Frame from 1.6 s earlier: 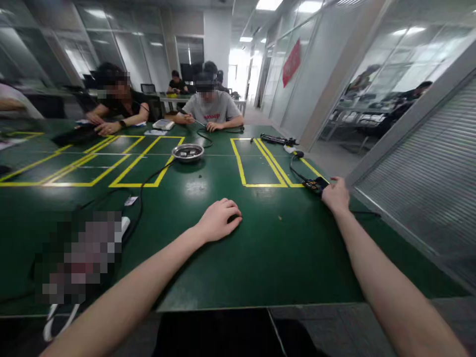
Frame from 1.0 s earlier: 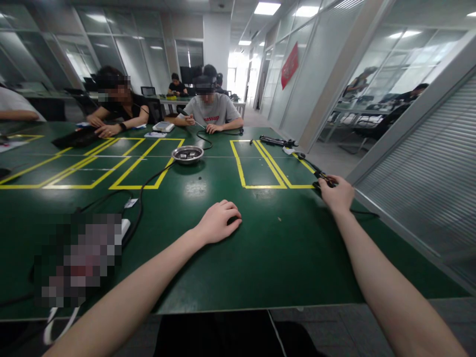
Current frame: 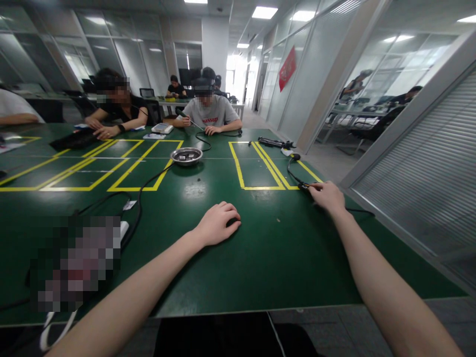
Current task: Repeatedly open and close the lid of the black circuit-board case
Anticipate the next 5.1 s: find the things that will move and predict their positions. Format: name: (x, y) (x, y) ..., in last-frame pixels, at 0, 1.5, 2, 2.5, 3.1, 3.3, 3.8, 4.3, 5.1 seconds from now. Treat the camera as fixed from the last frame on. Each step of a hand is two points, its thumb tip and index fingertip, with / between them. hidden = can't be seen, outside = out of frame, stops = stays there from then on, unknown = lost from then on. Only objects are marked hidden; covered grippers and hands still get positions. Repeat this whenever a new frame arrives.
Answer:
green circuit board with black power cord: (312, 187) (318, 189) (285, 194) (245, 222) (243, 223) (243, 221) (239, 220) (235, 221) (235, 221)
black plastic case lid: hidden (319, 184) (278, 190) (266, 197) (247, 207) (239, 211) (239, 206) (235, 207) (232, 204)
black plastic case base: (304, 187) (304, 188) (275, 197) (232, 224) (229, 225) (230, 226) (236, 237) stops
left hand: (240, 223)/(239, 224) (240, 224)/(240, 224) (240, 223)/(243, 216) (239, 229)/(240, 217) (234, 236)/(238, 219) (233, 237)/(239, 215) (233, 234)/(234, 216) (228, 215)/(226, 218) (229, 215)/(227, 218)
right hand: (307, 188)/(307, 188) (305, 190)/(312, 189) (277, 197)/(279, 194) (241, 228)/(237, 222) (240, 230)/(237, 219) (242, 227)/(239, 216) (242, 225)/(239, 214) (242, 230)/(236, 214) (238, 231)/(231, 212)

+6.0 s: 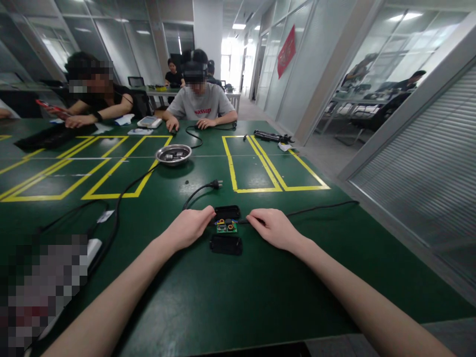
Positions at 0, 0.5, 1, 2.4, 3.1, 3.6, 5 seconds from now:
green circuit board with black power cord: (226, 226) (227, 239) (227, 237) (228, 236) (228, 236) (228, 236) hidden
black plastic case lid: (227, 211) (227, 211) (227, 211) (227, 214) (228, 220) (228, 223) (229, 235)
left hand: (214, 214)/(211, 222) (214, 225)/(209, 235) (217, 224)/(208, 234) (216, 214)/(217, 213) (221, 215)/(219, 214) (221, 217)/(218, 215) (221, 224)/(218, 229)
right hand: (246, 216)/(254, 229) (246, 230)/(255, 240) (241, 227)/(244, 235) (239, 218)/(236, 212) (239, 225)/(232, 212) (238, 219)/(234, 216) (241, 243)/(233, 228)

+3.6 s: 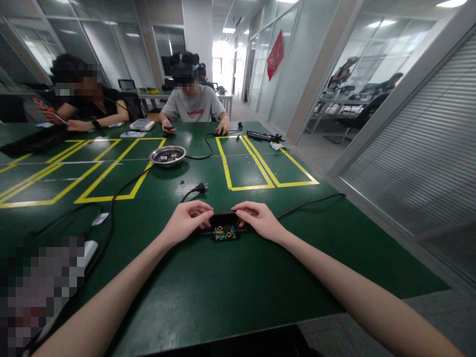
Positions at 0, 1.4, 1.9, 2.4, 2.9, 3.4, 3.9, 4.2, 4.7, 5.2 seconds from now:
black plastic case lid: (224, 219) (225, 230) (229, 228) (229, 229) (228, 228) (224, 228) (226, 226) (229, 224) (229, 222) (231, 226)
black plastic case base: (226, 237) (226, 238) (230, 235) (230, 235) (228, 234) (225, 234) (226, 233) (229, 229) (229, 227) (232, 233)
left hand: (217, 214)/(214, 213) (217, 221)/(214, 226) (223, 239)/(223, 227) (226, 237)/(226, 229) (228, 237)/(226, 230) (228, 232)/(219, 235) (227, 236)/(216, 230) (226, 234)/(221, 224) (225, 229)/(223, 224) (227, 233)/(219, 232)
right hand: (234, 215)/(230, 213) (237, 238)/(229, 224) (235, 245)/(226, 225) (235, 237)/(228, 228) (229, 237)/(225, 226) (233, 235)/(221, 225) (233, 239)/(221, 220) (229, 233)/(225, 223) (229, 233)/(228, 221) (231, 247)/(227, 223)

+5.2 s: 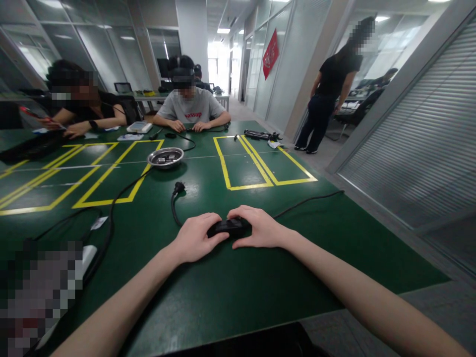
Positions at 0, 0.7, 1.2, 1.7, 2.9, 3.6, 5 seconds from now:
black plastic case lid: (231, 226) (286, 172) (303, 170) (301, 177) (304, 178) hidden (226, 214)
black plastic case base: (231, 233) (284, 176) (302, 174) (300, 181) (300, 182) hidden (233, 252)
left hand: (226, 233)/(218, 233) (219, 226)/(225, 216) (219, 228)/(226, 222) (219, 229)/(226, 223) (220, 229)/(226, 226) (220, 229)/(225, 226) (226, 246)/(227, 224)
right hand: (231, 247)/(226, 223) (279, 174)/(283, 166) (297, 175)/(306, 166) (295, 181)/(299, 174) (294, 179)/(299, 180) unknown

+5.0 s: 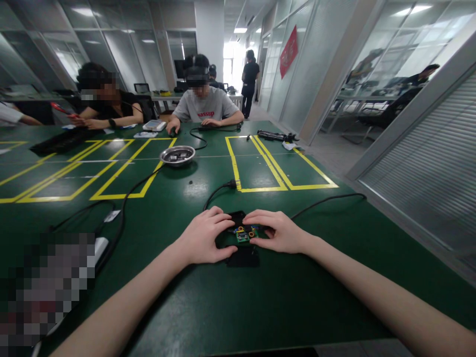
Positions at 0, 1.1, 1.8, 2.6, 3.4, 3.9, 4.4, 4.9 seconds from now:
green circuit board with black power cord: (246, 234) (229, 224) (230, 225) (229, 221) (233, 231) (235, 234) (233, 232) (231, 227)
black plastic case lid: (237, 217) (228, 208) stops
black plastic case base: (242, 258) (233, 245) (235, 240) (234, 238) (234, 236) (235, 239) (234, 236) (232, 231)
left hand: (234, 250)/(237, 227) (226, 239)/(228, 217) (227, 235)/(227, 213) (226, 230)/(227, 214) (219, 216)/(203, 232) (222, 222)/(210, 236) (221, 217)/(212, 228) (212, 209)/(214, 205)
right hand: (251, 240)/(241, 227) (245, 223)/(243, 224) (244, 222)/(242, 223) (244, 220)/(242, 220) (250, 221)/(249, 227) (247, 225)/(250, 232) (244, 221)/(247, 228) (243, 211)/(239, 207)

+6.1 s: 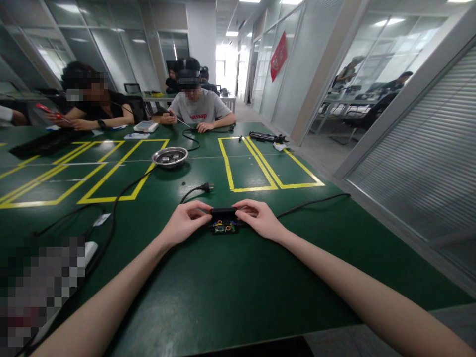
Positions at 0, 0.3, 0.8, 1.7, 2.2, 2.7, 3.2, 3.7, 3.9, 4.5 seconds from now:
black plastic case lid: (224, 213) (223, 215) (222, 222) (224, 222) (225, 224) (220, 225) (224, 224) (228, 226) (228, 226) (256, 185)
black plastic case base: (225, 231) (225, 231) (223, 229) (224, 228) (225, 230) (220, 233) (224, 231) (229, 230) (228, 230) (255, 190)
left hand: (212, 218)/(214, 213) (208, 221)/(213, 215) (214, 218)/(214, 218) (220, 229)/(216, 224) (224, 232)/(225, 220) (227, 233)/(223, 220) (227, 234)/(217, 228) (226, 235)/(222, 225) (226, 234)/(222, 225) (217, 218)/(220, 202)
right hand: (234, 214)/(230, 210) (234, 215)/(231, 213) (235, 229)/(238, 227) (233, 230)/(229, 224) (227, 230)/(226, 224) (230, 229)/(228, 230) (227, 234)/(222, 219) (228, 238)/(228, 226) (229, 236)/(230, 227) (256, 194)/(253, 178)

